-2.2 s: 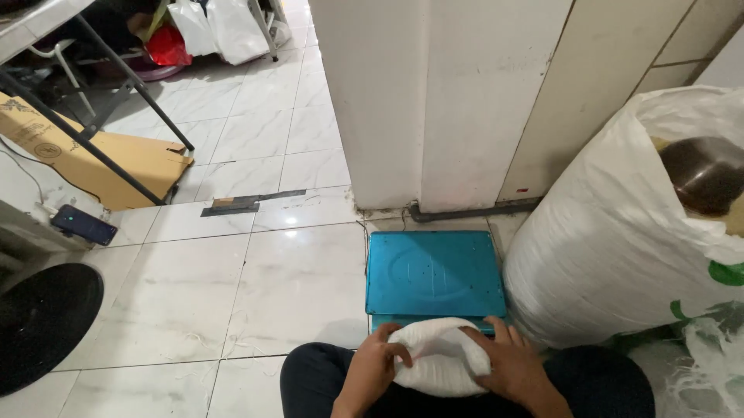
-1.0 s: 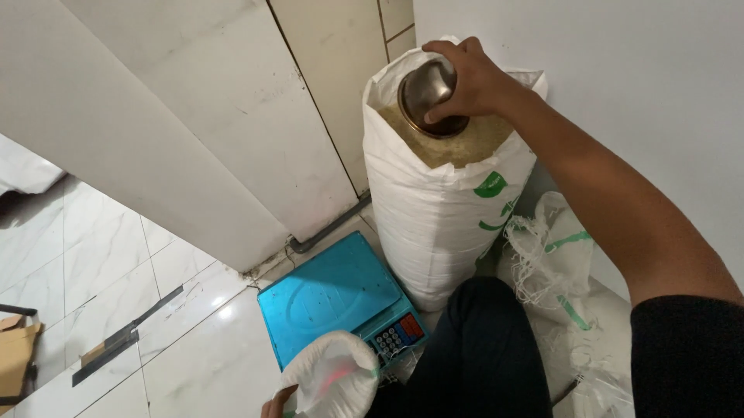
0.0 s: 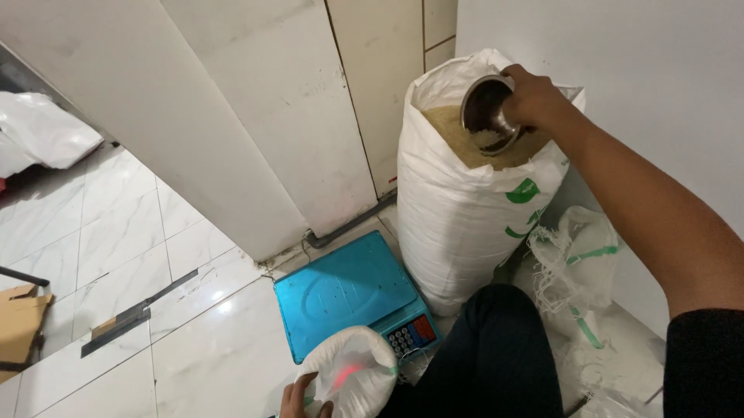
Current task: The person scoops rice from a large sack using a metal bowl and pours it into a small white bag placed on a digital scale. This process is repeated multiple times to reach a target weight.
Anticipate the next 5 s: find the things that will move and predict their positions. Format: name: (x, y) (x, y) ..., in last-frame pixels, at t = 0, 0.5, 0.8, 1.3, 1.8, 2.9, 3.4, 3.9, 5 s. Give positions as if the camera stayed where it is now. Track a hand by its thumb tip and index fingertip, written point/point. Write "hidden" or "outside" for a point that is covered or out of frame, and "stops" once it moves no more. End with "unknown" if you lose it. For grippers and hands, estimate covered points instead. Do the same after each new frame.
metal bowl: (493, 114) (515, 144) (500, 124) (475, 113) (480, 102) (409, 97) (363, 205) (363, 222) (355, 231)
small white woven bag: (346, 374) (343, 370) (344, 370) (340, 374) (327, 369) (326, 292) (324, 282) (325, 273) (328, 276)
left hand: (332, 404)/(316, 375) (343, 401)/(314, 373) (343, 403)/(314, 372) (333, 407)/(305, 379) (321, 407)/(286, 375) (331, 315)/(300, 296) (321, 306)/(295, 294) (320, 298)/(302, 283) (324, 302)/(303, 285)
right hand: (508, 112)/(509, 74) (503, 123)/(515, 123) (494, 102)/(504, 101) (498, 108)/(495, 104) (499, 119)/(496, 99) (406, 127)/(403, 90) (378, 225)/(361, 194) (368, 245)/(362, 211) (346, 262)/(357, 216)

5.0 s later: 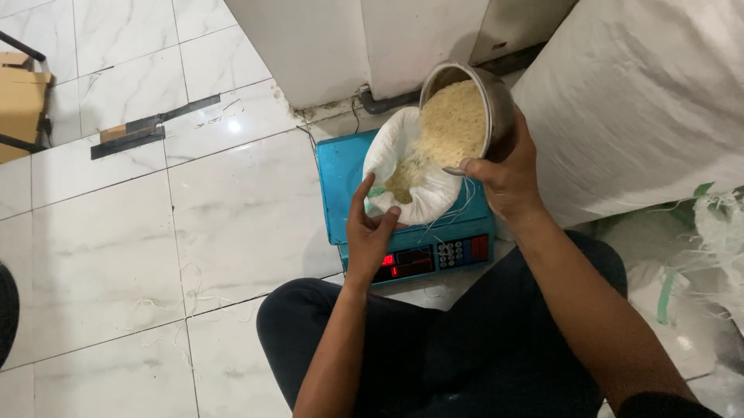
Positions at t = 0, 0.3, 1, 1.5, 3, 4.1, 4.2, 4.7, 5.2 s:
metal bowl: (466, 117) (464, 118) (462, 117) (459, 119) (456, 99) outside outside outside outside
left hand: (396, 206)/(370, 173) (396, 206)/(371, 173) (395, 206)/(370, 173) (395, 206)/(368, 172) (375, 192)/(371, 149) (370, 220)/(369, 204) (369, 224)/(365, 205) (365, 222)/(372, 213) (359, 223)/(367, 214)
right hand: (454, 167)/(490, 98) (447, 169)/(491, 93) (448, 170)/(495, 89) (445, 174)/(495, 88) (453, 144)/(477, 82) outside outside outside outside

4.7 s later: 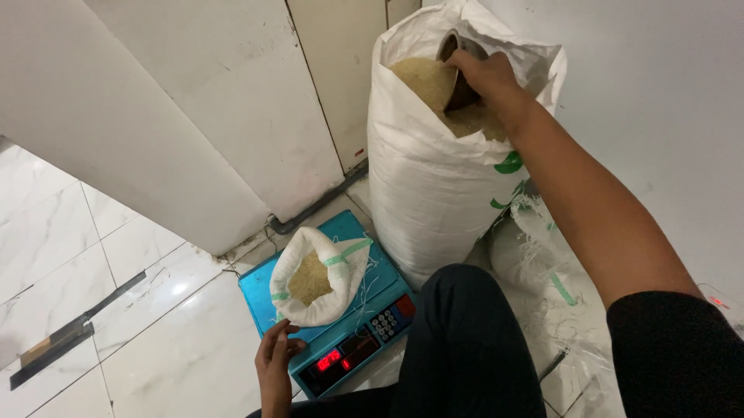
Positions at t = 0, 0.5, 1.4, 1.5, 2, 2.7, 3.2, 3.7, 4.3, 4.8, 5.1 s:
metal bowl: (465, 70) (450, 68) (388, 28) (347, 69) (316, 212) (326, 212) (326, 205) (321, 209) (309, 225) (310, 233) (307, 234)
left hand: (282, 331)/(289, 321) (278, 335)/(286, 324) (287, 328)/(287, 319) (295, 325)/(289, 316) (308, 310)/(301, 308) (309, 301)/(297, 302) (298, 309)/(290, 296) (293, 311)/(288, 298) (299, 312)/(294, 299) (299, 315)/(294, 305) (296, 314)/(293, 308)
right hand: (446, 61)/(466, 69) (473, 45)/(457, 57) (425, 38)/(381, 8) (387, 89)/(350, 61) (342, 232)/(327, 208) (345, 238)/(332, 205) (340, 236)/(328, 193) (335, 241)/(329, 198) (321, 263)/(321, 207) (319, 270)/(322, 208) (318, 273)/(321, 208)

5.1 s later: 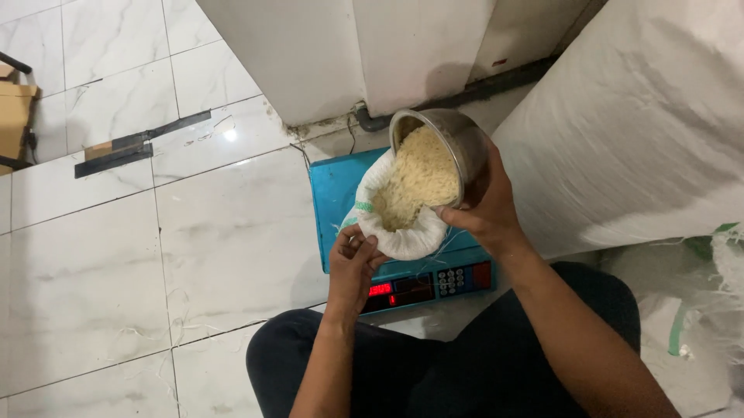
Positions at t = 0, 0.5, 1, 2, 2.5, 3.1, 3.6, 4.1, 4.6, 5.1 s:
metal bowl: (437, 158) (438, 157) (433, 159) (424, 169) (695, 145) outside outside outside outside (517, 62)
left hand: (370, 238)/(367, 227) (374, 237)/(369, 228) (372, 239)/(368, 228) (375, 240)/(370, 229) (338, 236)/(342, 235) (347, 232)/(349, 230) (356, 232)/(355, 230) (347, 232)/(347, 231) (356, 240)/(366, 240) (379, 255)/(384, 237)
right hand: (432, 214)/(470, 128) (432, 215)/(476, 124) (431, 215)/(472, 126) (421, 206)/(462, 137) (579, 181)/(739, 231) outside outside outside outside (560, 143)/(508, 36)

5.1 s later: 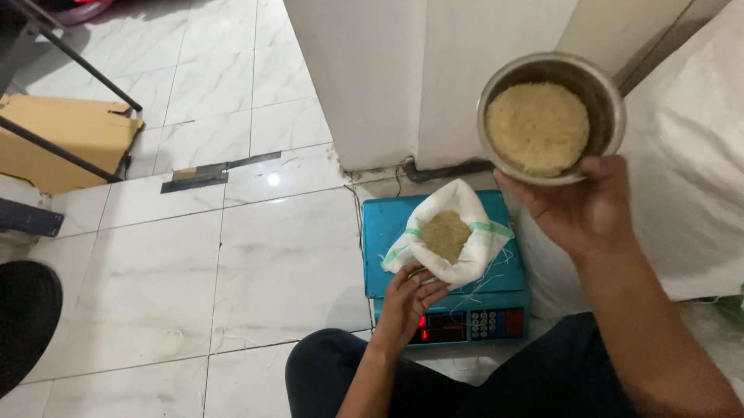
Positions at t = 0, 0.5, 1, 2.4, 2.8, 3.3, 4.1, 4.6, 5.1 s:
metal bowl: (551, 118) (504, 181) (494, 189) (488, 193) (484, 195) (484, 196) (479, 198) (479, 204) (469, 201)
small white woven bag: (450, 236) (445, 240) (444, 243) (445, 243) (444, 248) (444, 248) (444, 248) (444, 248) (454, 256)
left hand: (422, 275)/(426, 263) (423, 268)/(421, 259) (424, 268)/(420, 262) (423, 270)/(419, 265) (414, 283)/(417, 282) unknown
right hand: (580, 167)/(545, 105) (512, 218)/(520, 178) (493, 231)/(521, 174) (484, 241)/(520, 173) (482, 242)/(517, 175) (481, 237)/(515, 179) (481, 238)/(512, 177) (477, 242)/(514, 176) (481, 218)/(483, 194)

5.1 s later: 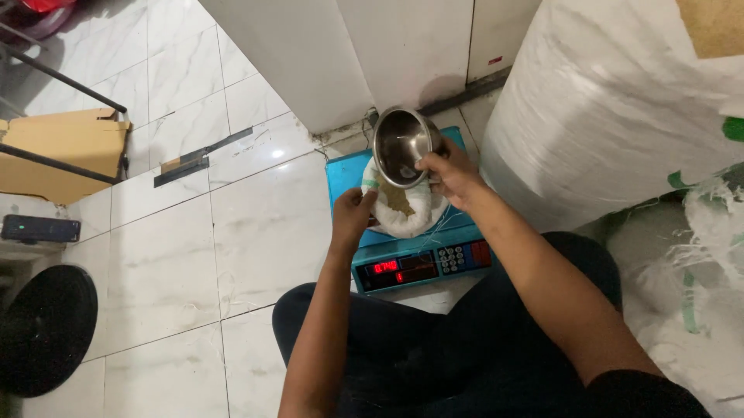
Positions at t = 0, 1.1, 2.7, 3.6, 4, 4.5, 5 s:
metal bowl: (407, 146) outside hidden (422, 130) (418, 136) (414, 141) (412, 139)
small white woven bag: (403, 202) (403, 182) (403, 182) (401, 192) stops
left hand: (372, 185)/(366, 190) (619, 120)/outside (346, 226)/(349, 218) (375, 208)/(368, 201) (375, 208)/(366, 202) (371, 208)/(361, 205) (357, 210)/(356, 209)
right hand: (416, 162)/(423, 136) outside outside (436, 161)/(443, 117) (431, 164)/(443, 115) (424, 168)/(438, 111) (417, 162)/(436, 107)

